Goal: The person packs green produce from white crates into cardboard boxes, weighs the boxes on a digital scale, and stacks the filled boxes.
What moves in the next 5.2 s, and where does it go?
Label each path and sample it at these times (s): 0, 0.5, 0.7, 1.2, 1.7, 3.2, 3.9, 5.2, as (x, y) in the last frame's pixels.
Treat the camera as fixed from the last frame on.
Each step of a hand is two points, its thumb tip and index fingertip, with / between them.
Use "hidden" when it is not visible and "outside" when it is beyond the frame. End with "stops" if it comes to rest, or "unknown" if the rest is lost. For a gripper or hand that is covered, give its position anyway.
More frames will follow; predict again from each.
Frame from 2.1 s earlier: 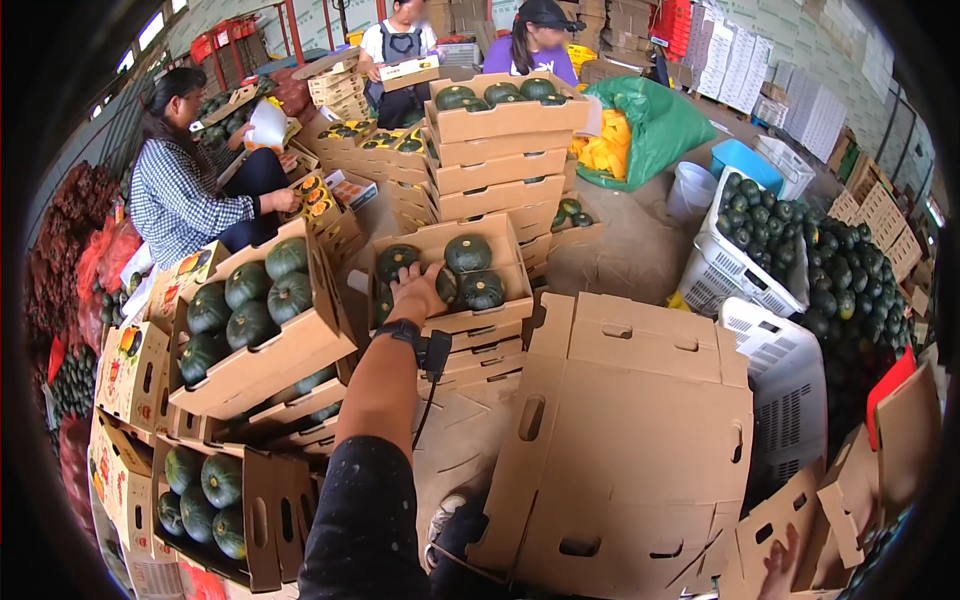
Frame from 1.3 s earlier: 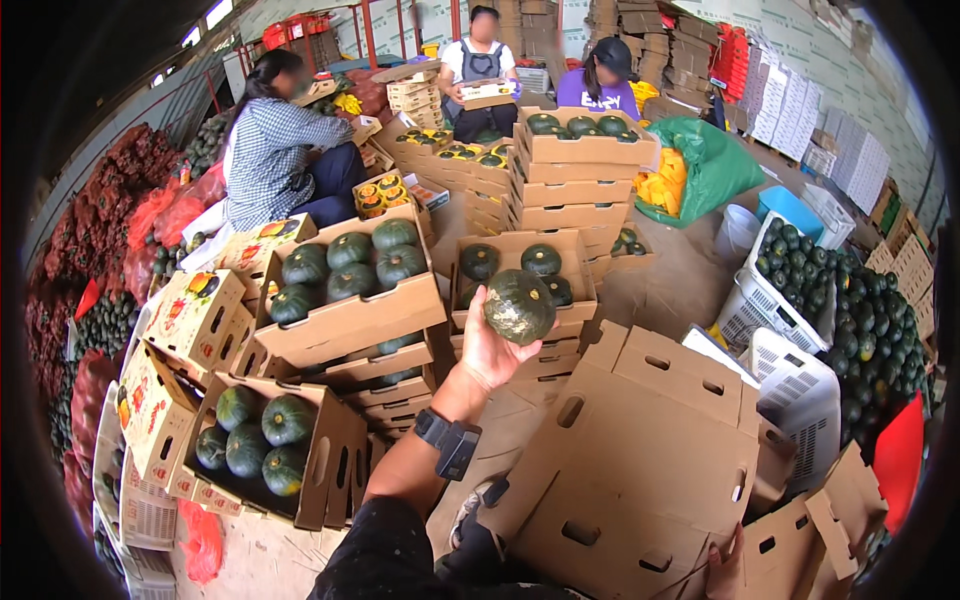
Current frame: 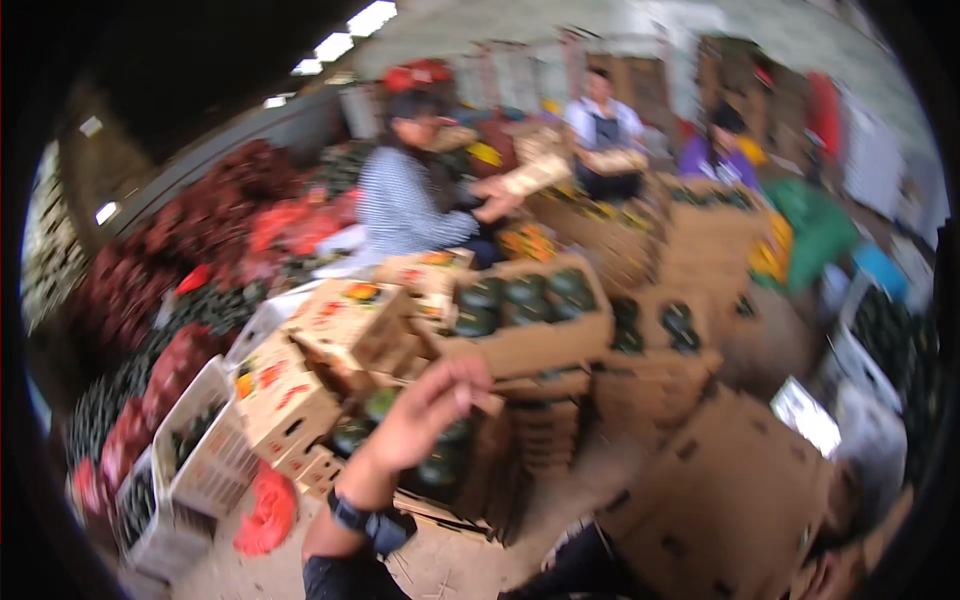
round green squash: hidden hidden hidden hidden (791, 584) (666, 343) (697, 347) (697, 347)
foldable cardboard box: (727, 487) (757, 537) (754, 537) (749, 536) (789, 513) (746, 499) (730, 495) (780, 539)
left hand: (453, 399)/(458, 384) (667, 536)/(685, 506) (670, 542)/(689, 507) (679, 544)/(692, 511) (727, 568)/(752, 519) (689, 334)/(686, 331) (646, 464)/(639, 459) (653, 505)/(664, 485)

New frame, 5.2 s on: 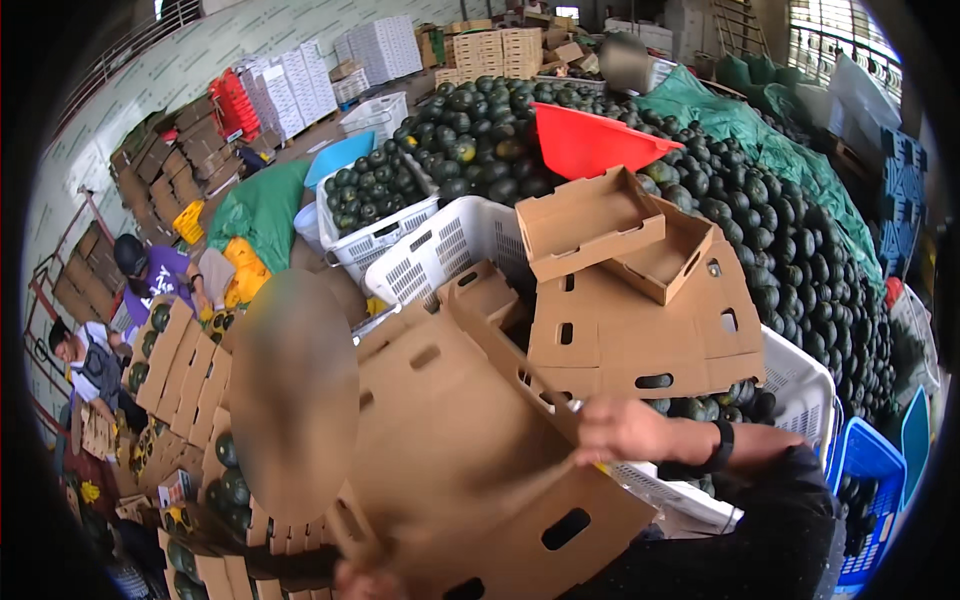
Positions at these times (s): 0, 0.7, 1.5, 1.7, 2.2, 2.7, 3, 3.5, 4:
foldable cardboard box: (458, 457) (443, 433) (512, 501) (516, 520) (508, 531) (644, 246) (558, 263) stops
foldable cardboard box: hidden (451, 393) (451, 393) (451, 393) (451, 393) (456, 448) (432, 459) (415, 433) (454, 471)
left hand: (377, 575)/(364, 553) (475, 539)/(453, 532) (379, 527)/(354, 501) (390, 537)/(357, 513) (409, 507)/(396, 503) (367, 528)/(355, 516) (349, 524)/(322, 512) (328, 504)/(305, 485) (328, 556)/(306, 509)
right hand: (588, 454)/(585, 438) (532, 496)/(518, 491) (538, 440)/(509, 397) (520, 444)/(507, 417) (485, 446)/(486, 444) (656, 340)/(661, 314) (524, 398)/(524, 365) (522, 370)/(505, 353) (658, 327)/(590, 302)

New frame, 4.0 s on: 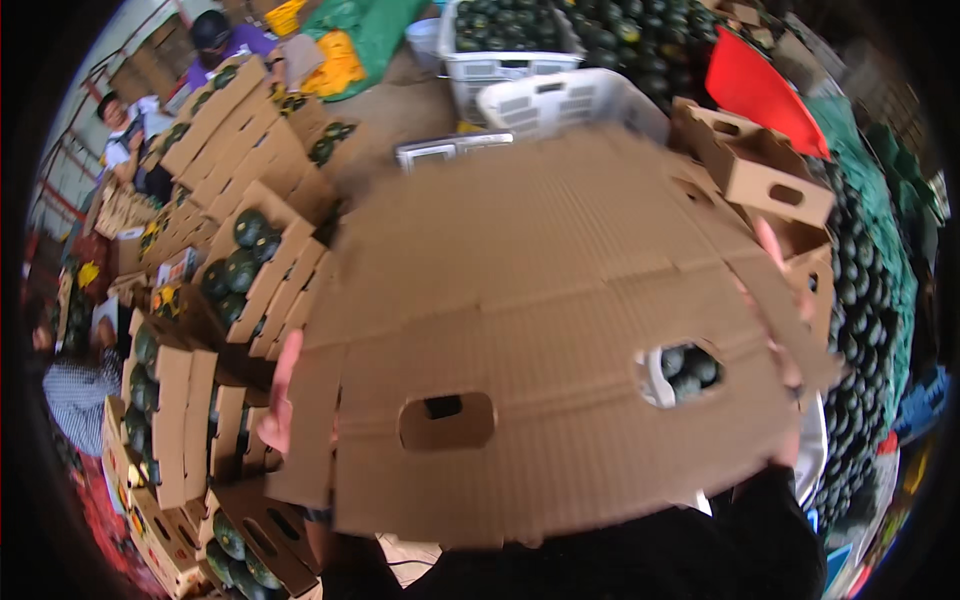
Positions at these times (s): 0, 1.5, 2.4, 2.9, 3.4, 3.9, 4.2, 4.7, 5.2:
foldable cardboard box: (547, 337) (496, 361) (526, 430) (846, 203) (838, 217) stops
foldable cardboard box: hidden (324, 329) (324, 329) (486, 317) (499, 292) (504, 377) (495, 316) (513, 322) (543, 423)
left hand: (316, 393)/(312, 322) (383, 381)/(402, 352) (462, 380)/(456, 347) (379, 385)/(354, 356) (300, 392)/(305, 355) (435, 510)/(417, 491) (416, 443)/(403, 420) (390, 425)/(365, 375) (349, 375)/(371, 347)
right hand: (804, 295)/(745, 228) (650, 300)/(648, 227) (588, 320)/(583, 308) (726, 300)/(733, 280) (678, 280)/(656, 255) (648, 450)/(643, 436) (615, 371)/(617, 348) (561, 425)/(550, 419) (641, 335)/(610, 306)

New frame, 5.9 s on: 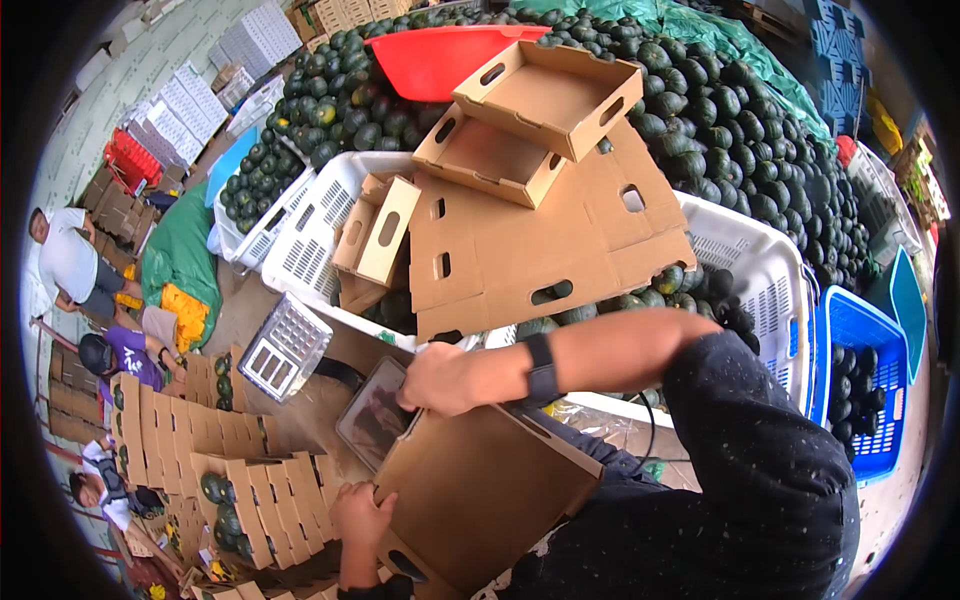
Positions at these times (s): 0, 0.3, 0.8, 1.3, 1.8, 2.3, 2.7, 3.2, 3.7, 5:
foldable cardboard box: (480, 495) (326, 501) (294, 523) (365, 430) (421, 438) (387, 442) (399, 440) (397, 452) (411, 425) (402, 447)
flat cardboard sheets: (543, 243) (543, 243) (602, 175) (588, 130) (571, 86) (592, 87) (596, 106) stops
green squash with orange patch: hidden hidden hidden hidden (576, 282) (576, 282) (576, 282) (580, 282) (554, 329) (384, 462)
left hand: (391, 501)/(372, 497) (315, 551)/(314, 562) (295, 567)/(295, 566) (313, 453)/(307, 454) (369, 442)/(365, 430) (430, 412)/(425, 394) (435, 468)/(421, 456) (450, 466)/(438, 459) (398, 439)/(400, 416) (452, 449)/(450, 450)
right hand: (420, 416)/(405, 400) (550, 314)/(543, 332) (689, 131)/(679, 138) unknown

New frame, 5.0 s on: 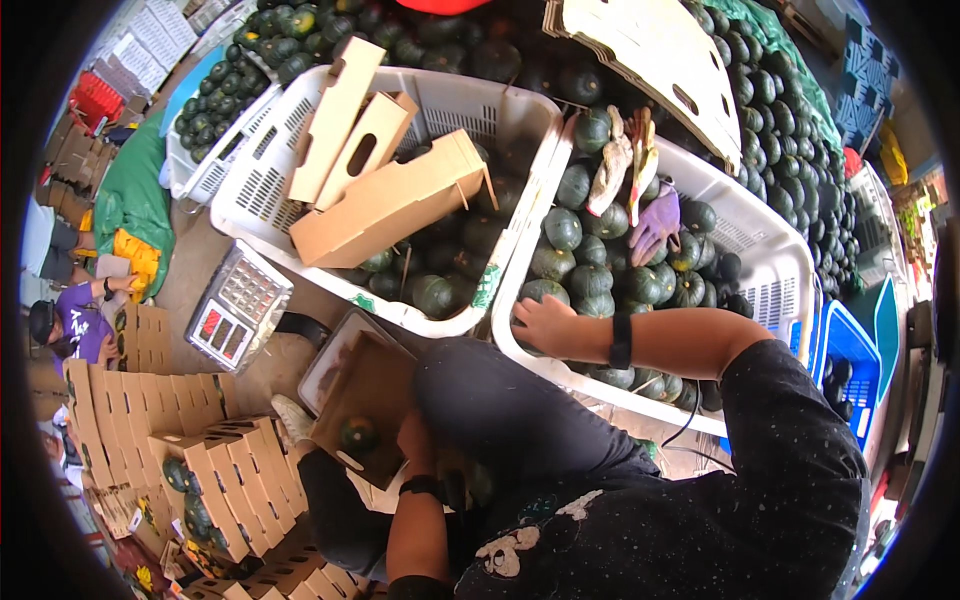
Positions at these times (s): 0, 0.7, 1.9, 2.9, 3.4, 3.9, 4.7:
ribbed dark green squash: (543, 298) (570, 323) (381, 401) (396, 403) stops
dark green squash: (562, 228) (562, 228) (562, 228) (559, 225) (466, 409) (392, 443) hidden
left hand: (427, 416)/(425, 416) (402, 438)/(402, 407) (401, 402)/(371, 388) (382, 422)/(381, 408) (402, 455)/(418, 388) (402, 442)/(377, 431) (376, 430)/(350, 400)
right hand: (541, 341)/(517, 327) (593, 318)/(559, 295) (585, 260)/(589, 229) (560, 247)/(578, 205) (528, 361)/(495, 302) (545, 275)/(547, 236) (540, 345)/(506, 304)

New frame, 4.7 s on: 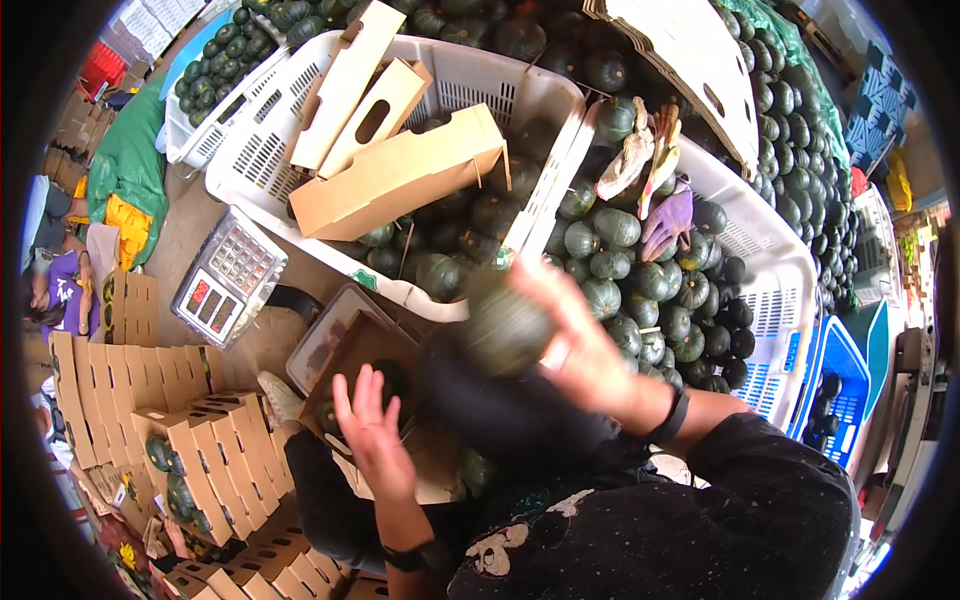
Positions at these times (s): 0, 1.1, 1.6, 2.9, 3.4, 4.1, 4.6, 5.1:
foldable cardboard box: (365, 390) (365, 390) (365, 390) (365, 390) (365, 390) (303, 408) (147, 476) (147, 477)
green squash with orange patch: (343, 415) (343, 415) (343, 415) (343, 415) (343, 415) (271, 451) (146, 516) (147, 512)
ribbed dark green squash: (387, 381) (387, 381) (387, 381) (387, 381) (380, 390) (323, 393) (151, 482) (144, 483)
dark green squash: hidden hidden (370, 443) (370, 443) (370, 443) (312, 480) (171, 526) (167, 517)
striped green squash: (507, 319) hidden (360, 373) (360, 373) (360, 373) (293, 337) (122, 445) (122, 443)
green squash with yellow streak: hidden (509, 338) (415, 379) (359, 404) (361, 440) (321, 385) (138, 443) (136, 435)
left hand: (375, 416)/(347, 381) (369, 389)/(342, 364) (426, 371)/(398, 361) (404, 371)/(373, 347) (351, 396)/(324, 394) (321, 479)/(312, 466) (206, 559)/(201, 544) (332, 537)/(315, 527)
right hand: (567, 338)/(531, 292) (547, 319)/(522, 286) (505, 401)/(495, 339) (504, 402)/(502, 332) (387, 431)/(354, 380) (326, 315)/(340, 294) (145, 405)/(137, 399) (404, 169)/(428, 138)

